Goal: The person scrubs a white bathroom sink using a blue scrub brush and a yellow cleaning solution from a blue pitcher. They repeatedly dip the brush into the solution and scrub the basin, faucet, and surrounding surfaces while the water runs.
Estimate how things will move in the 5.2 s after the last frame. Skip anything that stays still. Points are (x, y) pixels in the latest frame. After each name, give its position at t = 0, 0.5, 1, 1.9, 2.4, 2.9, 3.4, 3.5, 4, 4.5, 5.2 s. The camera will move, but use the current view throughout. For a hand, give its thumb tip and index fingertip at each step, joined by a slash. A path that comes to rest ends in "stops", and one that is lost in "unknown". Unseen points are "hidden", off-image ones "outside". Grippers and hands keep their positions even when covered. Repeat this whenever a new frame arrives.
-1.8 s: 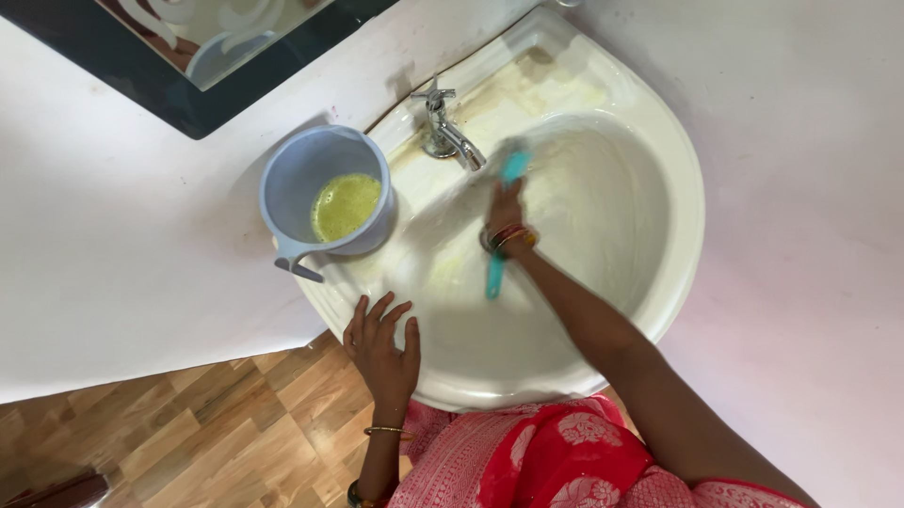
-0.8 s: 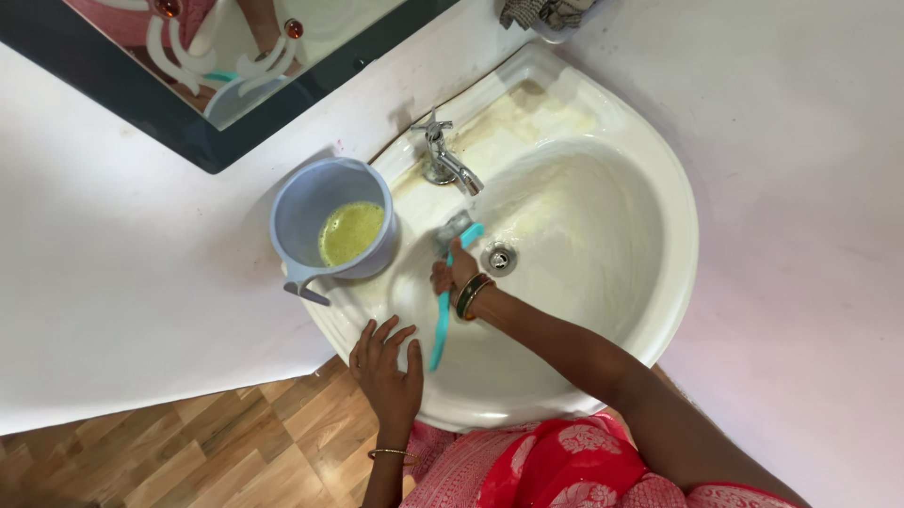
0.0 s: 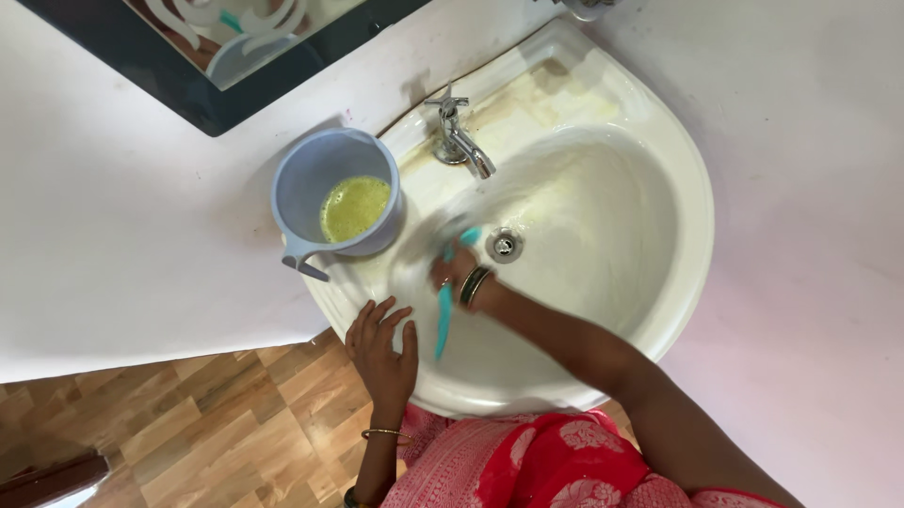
turquoise long-handled scrub brush: (446, 288) (442, 307) (449, 310) (476, 267) (480, 308) (498, 297) (527, 303) (529, 303) (538, 271) (563, 211) (578, 265)
left hand: (411, 324)/(407, 311) (409, 324)/(407, 312) (413, 324)/(411, 313) (412, 320)/(408, 308) (382, 320)/(362, 301) (381, 316)/(364, 302) (377, 312)/(360, 303) (377, 311)/(357, 305) (380, 309)/(354, 304) (382, 305)/(357, 298) (380, 303)/(365, 294)
right hand: (470, 212)/(451, 230) (452, 242)/(429, 262) (455, 246)/(428, 267) (450, 236)/(468, 222) (440, 316)/(437, 293) (464, 315)/(452, 299) (496, 325)/(481, 307) (503, 324)/(489, 312) (530, 289)/(504, 300) (525, 252)/(533, 232) (552, 311)/(532, 314)

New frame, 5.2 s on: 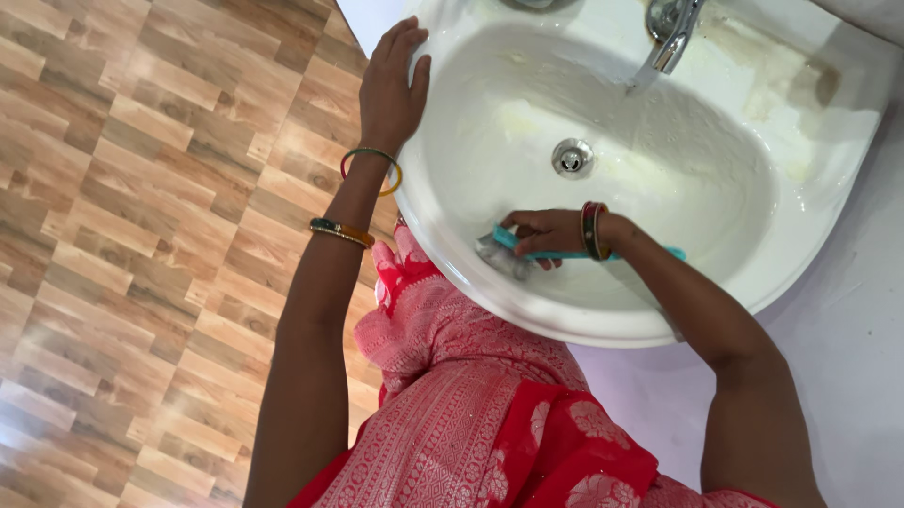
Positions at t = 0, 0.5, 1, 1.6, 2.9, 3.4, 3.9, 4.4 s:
turquoise long-handled scrub brush: (582, 250) (632, 243) (656, 235) (637, 212) (579, 210) (588, 202) (589, 205) (561, 192)
left hand: (424, 58)/(424, 33) (427, 57)/(425, 35) (429, 59)/(428, 35) (421, 60)/(418, 35) (426, 73)/(417, 43) (432, 73)/(418, 35) (431, 87)/(426, 46) (414, 79)/(424, 50)
right hand: (519, 250)/(505, 234) (563, 262)/(570, 255) (579, 227)/(598, 218) (542, 221)/(555, 214) (545, 198)/(532, 180) (546, 191)/(558, 162) (553, 169)/(571, 168) (542, 145)/(571, 147)

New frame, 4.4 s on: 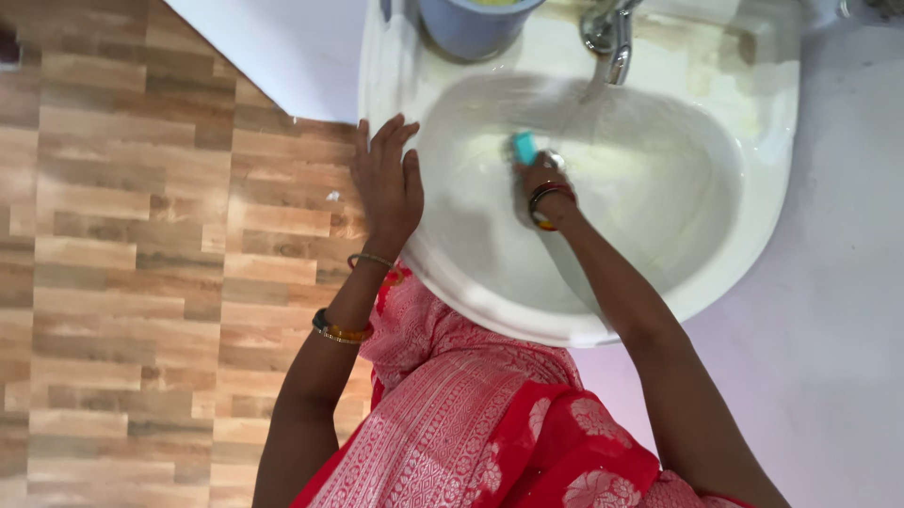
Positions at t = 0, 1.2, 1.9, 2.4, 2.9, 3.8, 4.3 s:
turquoise long-handled scrub brush: (548, 199) (508, 212) (663, 253) (686, 252) (680, 259) (738, 211) (748, 190)
left hand: (411, 153)/(413, 125) (428, 164)/(423, 139) (421, 153)/(418, 137) (420, 152)/(413, 134) (420, 154)/(412, 136) (418, 155)/(413, 141) (417, 160)/(415, 148)
right hand: (517, 163)/(543, 156) (477, 184)/(489, 188) (590, 296)/(566, 277) (624, 309)/(601, 300) (600, 302)/(608, 294) (694, 213)/(697, 201) (697, 188)/(698, 177)

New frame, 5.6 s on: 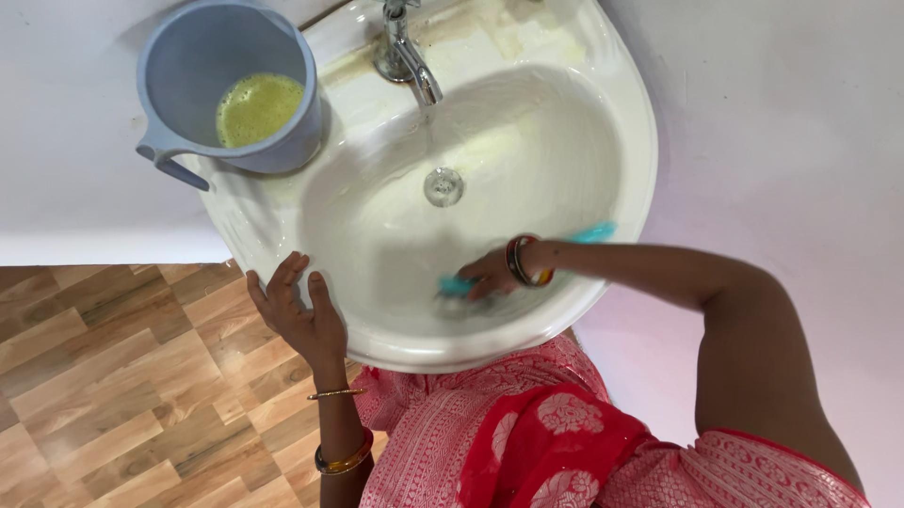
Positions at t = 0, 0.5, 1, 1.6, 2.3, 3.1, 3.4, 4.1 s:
turquoise long-handled scrub brush: (525, 264) (567, 139) (581, 121) (530, 123) (492, 149) (479, 154) (483, 157) (504, 132)
left hand: (316, 270)/(302, 260) (316, 270)/(308, 260) (321, 269)/(309, 256) (330, 266)/(317, 257) (350, 261)/(334, 248) stops
right hand: (475, 298)/(467, 284) (521, 162)/(508, 154) (532, 126)/(521, 116) (478, 134)/(463, 121) (443, 172)/(432, 156) (428, 174)/(413, 153) (432, 170)/(418, 160) (448, 143)/(441, 117)

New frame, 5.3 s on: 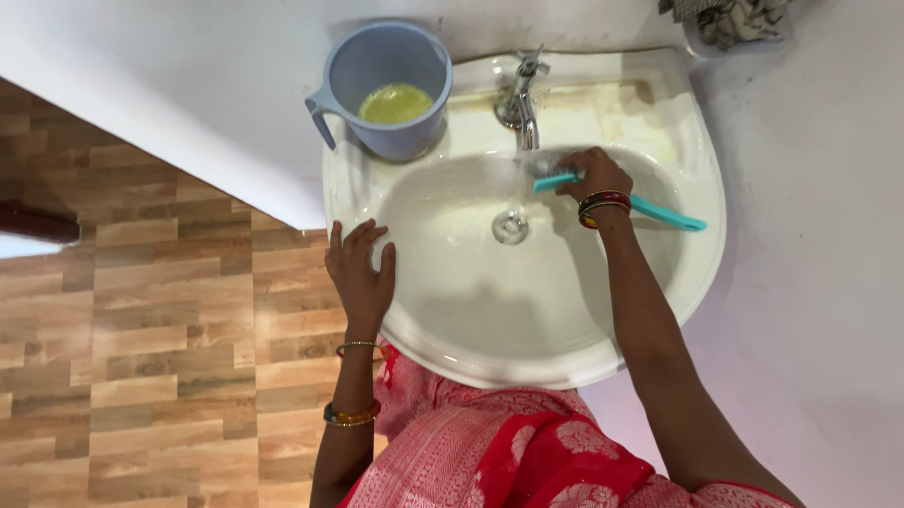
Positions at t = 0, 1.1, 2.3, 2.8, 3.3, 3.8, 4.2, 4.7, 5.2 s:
turquoise long-handled scrub brush: (619, 198) (516, 209) (477, 242) (487, 276) (487, 303) (519, 288) (590, 252) (634, 238) (645, 233)
left hand: (391, 246)/(383, 230) (394, 247)/(388, 234) (381, 245)/(383, 235) (393, 246)/(388, 236) (388, 249)/(384, 236) (384, 248)/(376, 229) (399, 254)/(392, 235) (413, 257)/(408, 237) (411, 259)/(406, 238)
right hand: (557, 195)/(562, 167) (464, 203)/(468, 180) (445, 207)/(463, 184) (440, 258)/(449, 234) (450, 283)/(457, 245) (472, 276)/(467, 252) (541, 248)/(538, 206) (592, 253)/(579, 201) (593, 256)/(580, 206)

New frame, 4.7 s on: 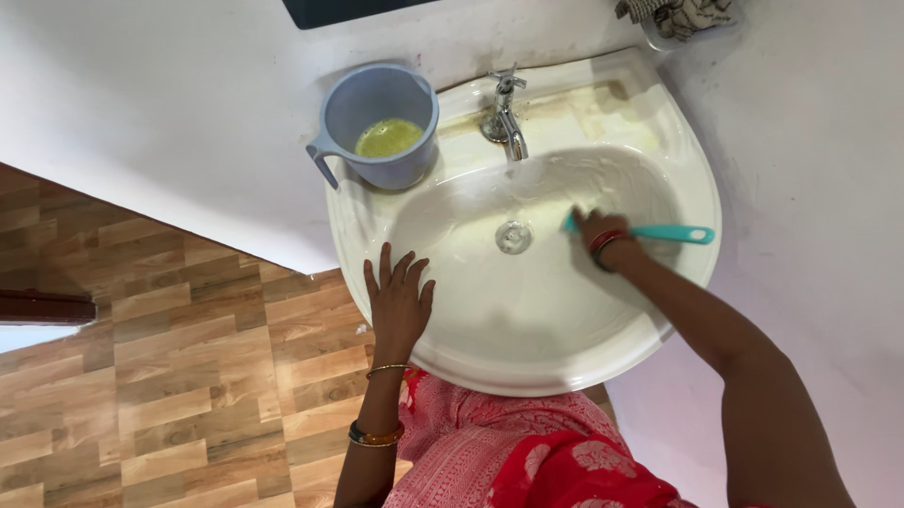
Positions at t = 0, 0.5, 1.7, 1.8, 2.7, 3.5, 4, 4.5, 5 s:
turquoise long-handled scrub brush: (637, 230) (647, 223) (642, 234) (613, 282) (660, 243) (522, 303) (500, 299) (467, 277) (486, 262)
left hand: (431, 280)/(423, 262) (429, 281)/(421, 263) (429, 279)/(421, 261) (430, 276)/(421, 258) (433, 278)/(424, 260) (430, 278)/(420, 258) (422, 270)/(403, 246) (401, 273)/(389, 242) (396, 272)/(389, 244)
right hand: (600, 251)/(578, 204) (601, 254)/(580, 208) (613, 277)/(580, 225) (552, 315)/(543, 296) (613, 261)/(602, 225) (475, 320)/(464, 295) (451, 321)/(437, 296) (431, 301)/(415, 277) (438, 272)/(433, 241)

